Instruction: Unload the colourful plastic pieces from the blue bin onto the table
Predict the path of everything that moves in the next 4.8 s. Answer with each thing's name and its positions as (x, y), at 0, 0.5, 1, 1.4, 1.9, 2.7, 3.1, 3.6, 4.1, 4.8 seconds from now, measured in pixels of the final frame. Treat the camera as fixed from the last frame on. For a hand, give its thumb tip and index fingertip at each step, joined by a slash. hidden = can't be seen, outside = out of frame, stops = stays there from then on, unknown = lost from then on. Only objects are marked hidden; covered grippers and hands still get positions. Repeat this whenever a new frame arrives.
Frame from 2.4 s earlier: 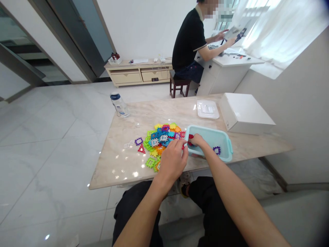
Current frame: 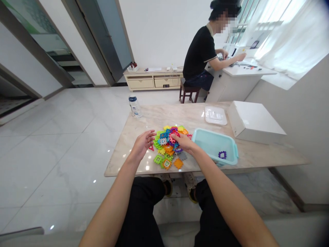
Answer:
purple square plastic piece: (222, 155) (222, 155) (222, 155) (222, 155) (222, 155) (222, 155) (222, 150) (193, 119) (170, 137) (167, 143)
left hand: (152, 132)/(154, 132) (146, 138)/(148, 138) (147, 143)/(149, 143) (142, 145)/(144, 145) (151, 144)/(153, 144) (220, 154)/(223, 148) (221, 157)/(224, 151) (196, 122)/(192, 119) (170, 138)/(167, 134) (165, 216)/(165, 192)

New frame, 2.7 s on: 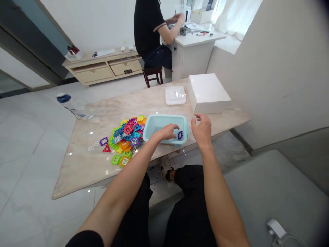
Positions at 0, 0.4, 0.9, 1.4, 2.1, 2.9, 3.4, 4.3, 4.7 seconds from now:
purple square plastic piece: (180, 135) (180, 132) (137, 110) (121, 136) (122, 143) stops
light blue plastic bin: (166, 129) (166, 129) (166, 129) (166, 129) (166, 129) (166, 129) (166, 129) (169, 134) (187, 130)
left hand: (175, 138)/(178, 131) (179, 140)/(182, 133) (138, 113)/(136, 111) (118, 139)/(115, 134) (98, 233)/(96, 208) (97, 237)/(91, 218) (102, 221)/(90, 204) (86, 218)/(81, 203) (98, 212)/(94, 197)
right hand: (194, 119)/(194, 115) (188, 119)/(187, 116) (180, 115)/(178, 112) (154, 121)/(153, 117) (129, 211)/(127, 191) (115, 223)/(114, 202) (128, 220)/(118, 206) (164, 147)/(159, 144) (183, 143)/(178, 140)

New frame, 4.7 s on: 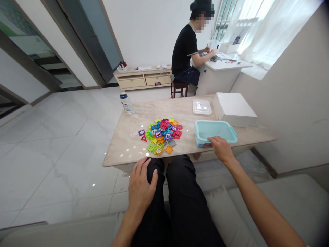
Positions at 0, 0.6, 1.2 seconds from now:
light blue plastic bin: (215, 133) (217, 126) (211, 131)

